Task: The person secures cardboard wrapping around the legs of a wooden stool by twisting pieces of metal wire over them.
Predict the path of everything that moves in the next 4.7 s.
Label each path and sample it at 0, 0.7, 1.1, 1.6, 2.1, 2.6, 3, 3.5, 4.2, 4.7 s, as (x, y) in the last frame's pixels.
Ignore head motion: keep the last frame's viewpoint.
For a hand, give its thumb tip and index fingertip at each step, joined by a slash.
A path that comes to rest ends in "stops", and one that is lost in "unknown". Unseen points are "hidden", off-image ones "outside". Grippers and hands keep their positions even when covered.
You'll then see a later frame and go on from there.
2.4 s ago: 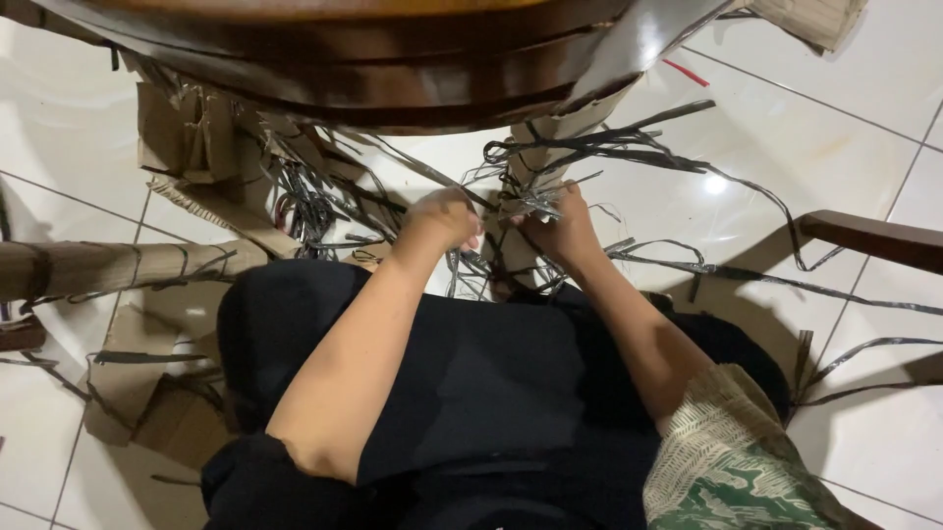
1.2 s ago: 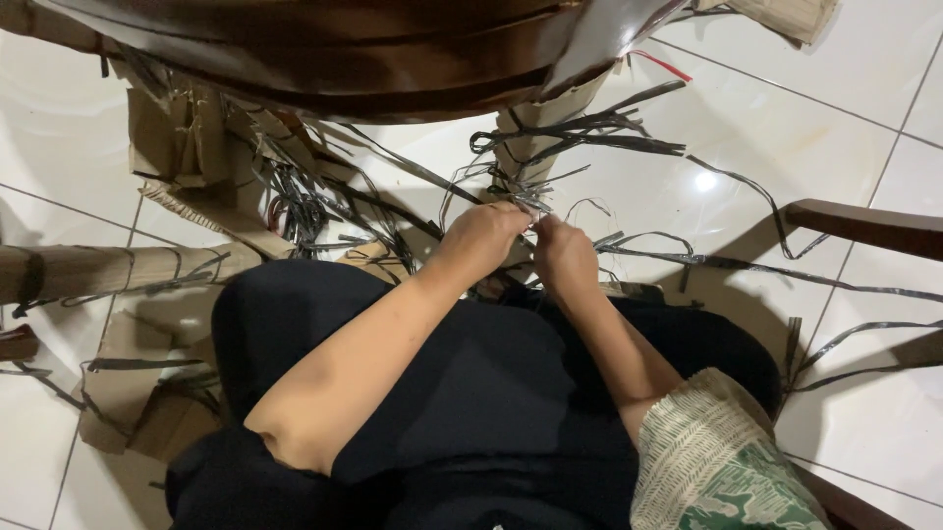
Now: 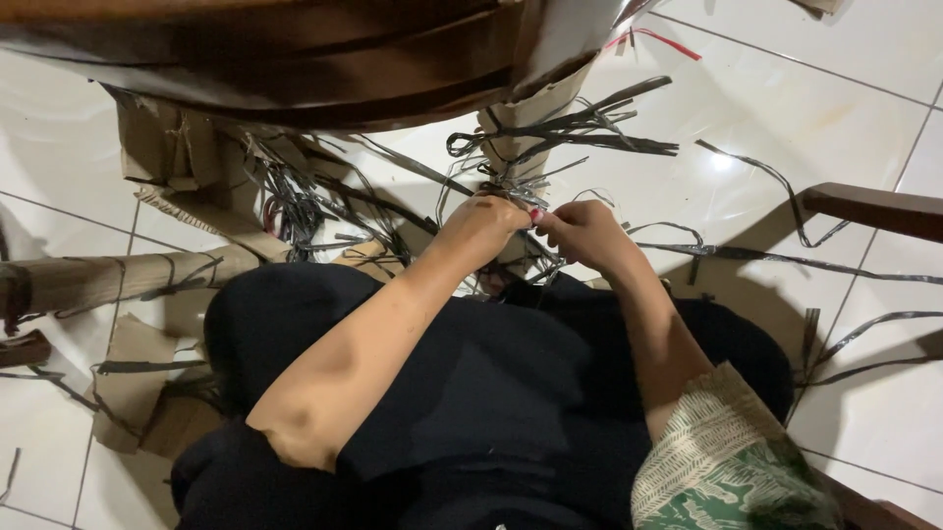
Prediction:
left hand: (510, 221)/(525, 232) (523, 218)/(539, 221) (517, 223)/(532, 232) (513, 233)/(530, 243) (512, 235)/(530, 247) (509, 236)/(528, 248) (507, 237)/(530, 252) (506, 223)/(503, 222) (480, 196)/(487, 188) (497, 209)/(492, 188)
right hand: (533, 214)/(544, 238) (554, 228)/(552, 234) (528, 214)/(525, 217) (520, 213)/(534, 219) (528, 209)/(543, 206) (532, 215)/(538, 219) (546, 210)/(545, 218) (534, 227)/(525, 234) (521, 232)/(523, 229) (551, 202)/(549, 196)

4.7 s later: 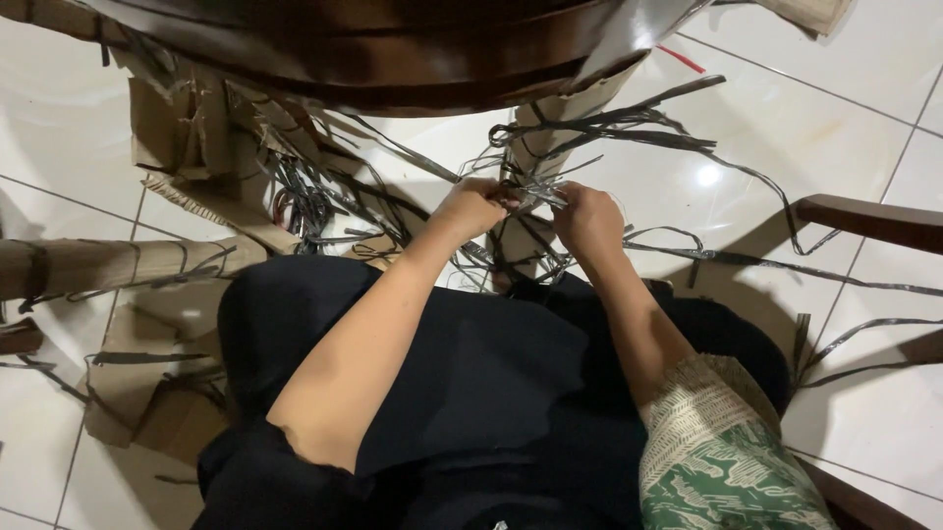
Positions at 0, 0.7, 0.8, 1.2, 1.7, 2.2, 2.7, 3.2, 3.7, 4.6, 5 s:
left hand: (510, 210)/(504, 190) (530, 205)/(511, 216) (530, 204)/(511, 215) (526, 204)/(514, 196) (527, 209)/(518, 200) (499, 185)/(510, 191) (503, 186)/(504, 204) (520, 207)/(510, 195) (533, 211)/(515, 199) (526, 209)/(516, 200) (521, 214)/(515, 204)
right hand: (560, 206)/(557, 200) (521, 242)/(522, 242) (519, 240)/(522, 241) (547, 217)/(545, 234) (548, 219)/(546, 235) (558, 225)/(550, 237) (558, 230)/(550, 244) (552, 225)/(549, 240) (582, 225)/(595, 203) (521, 217)/(523, 221) (510, 217)/(517, 226)

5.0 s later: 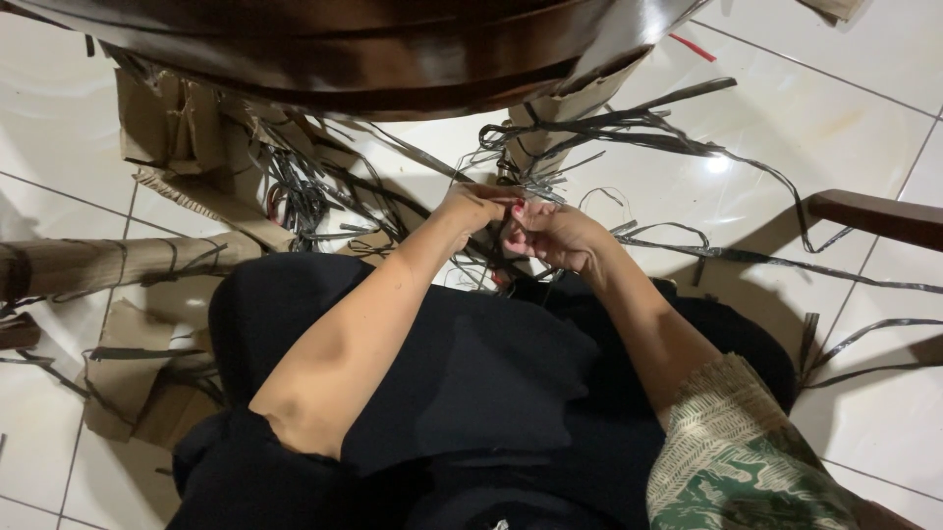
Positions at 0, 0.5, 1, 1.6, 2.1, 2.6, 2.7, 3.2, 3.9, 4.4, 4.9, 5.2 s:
right hand: (506, 211)/(514, 220) (507, 225)/(520, 221) (511, 221)/(524, 215) (526, 218)/(529, 213) (507, 206)/(517, 201) (518, 203)/(525, 206) (518, 202)/(524, 205) (518, 206)/(524, 204) (523, 213)/(523, 212) (523, 218)/(523, 215) (519, 212)/(522, 209) (526, 207)/(528, 211)

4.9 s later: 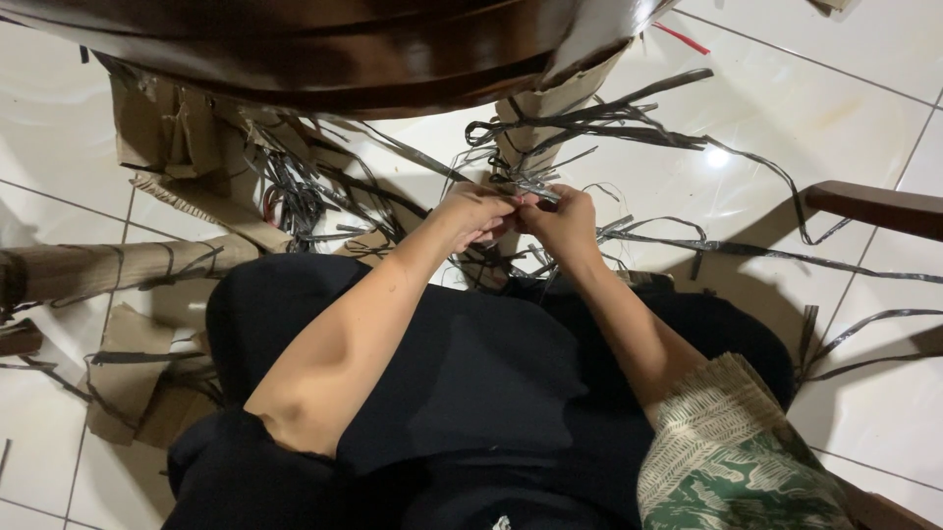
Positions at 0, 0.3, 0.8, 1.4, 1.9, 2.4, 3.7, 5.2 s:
round wooden stool with cardboard-wrapped legs: (390, 52) (390, 52) (390, 52) (390, 52) (390, 52) (390, 52) (390, 52) outside
left hand: (520, 208)/(502, 202) (519, 208)/(503, 201) (517, 212)/(506, 207) (515, 215)/(506, 208) (517, 211)/(510, 196) (501, 211)/(500, 210) (495, 215)/(486, 212) (502, 194)/(491, 192)
right hand: (516, 209)/(519, 207) (523, 204)/(525, 208) (521, 203)/(523, 205) (518, 205)/(524, 202) (517, 205)/(521, 209) (532, 199)/(535, 207) (552, 190)/(562, 165) (523, 202)/(523, 168)

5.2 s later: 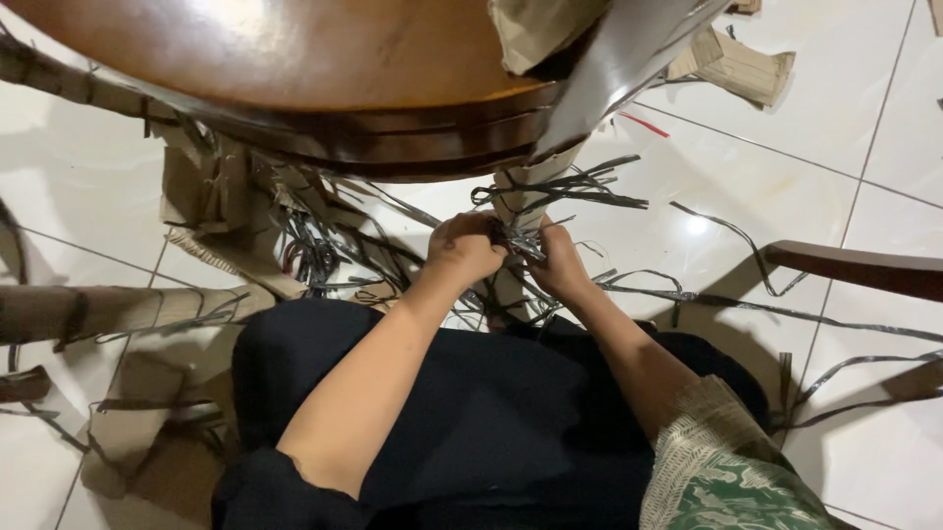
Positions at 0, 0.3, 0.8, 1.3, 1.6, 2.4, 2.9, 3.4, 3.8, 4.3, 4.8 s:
round wooden stool with cardboard-wrapped legs: (413, 81) (402, 85) (391, 86) (366, 99) (359, 102) (371, 117) (375, 119) (375, 123) (380, 124) (381, 123) (372, 121)
frayed silver-gray tie: (520, 241) (498, 257) (461, 294) (444, 297) (436, 297) (441, 306) (446, 306) (445, 304) (454, 301) stops
long black tie strand: hidden hidden hidden hidden hidden hidden hidden (511, 248) (588, 209) (496, 248) (558, 226)
left hand: (501, 241)/(490, 240) (480, 251)/(468, 247) (454, 290)/(427, 265) (491, 302)/(429, 292) (479, 294)/(435, 257) (472, 307)/(453, 267) (464, 288)/(451, 261) (450, 274)/(446, 259) (441, 261)/(446, 255) (426, 252)/(444, 255) (414, 248)/(446, 256)
right hand: (518, 252)/(518, 223) (500, 264)/(496, 230) (456, 298)/(470, 261) (447, 318)/(451, 292) (516, 254)/(515, 226) (544, 185)/(534, 191) (493, 270)/(489, 235) (518, 267)/(524, 254) (582, 200)/(578, 206) (499, 264)/(499, 240) (547, 211)/(546, 217)

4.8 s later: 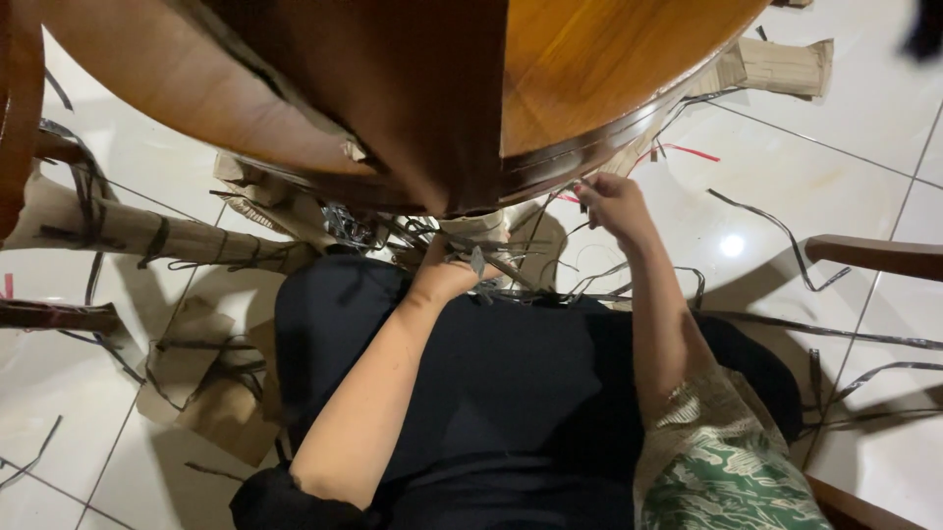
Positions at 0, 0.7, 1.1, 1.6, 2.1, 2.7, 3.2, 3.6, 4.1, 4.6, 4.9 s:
round wooden stool with cardboard-wrapped legs: (420, 91) (409, 79) (416, 50) (446, 17) outside outside outside outside outside outside outside
long black tie strand: (589, 203) (701, 148) (689, 144) (685, 165) (727, 175) (690, 193) (476, 272) (330, 229) (435, 259) (447, 260) (496, 291)
left hand: (450, 212)/(478, 227) (439, 213)/(484, 227) (505, 246)/(458, 214) (492, 216)/(489, 215) (470, 194)/(476, 195) (449, 179)/(473, 183) (446, 277)/(443, 246) (429, 288)/(433, 284) (436, 261)/(428, 264) (427, 251)/(428, 230) (430, 244)/(431, 225)
right hand: (579, 188)/(578, 195) (740, 134)/(721, 150) (720, 102)/(700, 112) (675, 80)/(721, 107) (702, 109)/(726, 151) (670, 131)/(678, 169) (452, 308)/(463, 321) (318, 243)/(330, 256) (453, 262)/(494, 274) (451, 242)/(474, 227) (514, 259)/(528, 244)

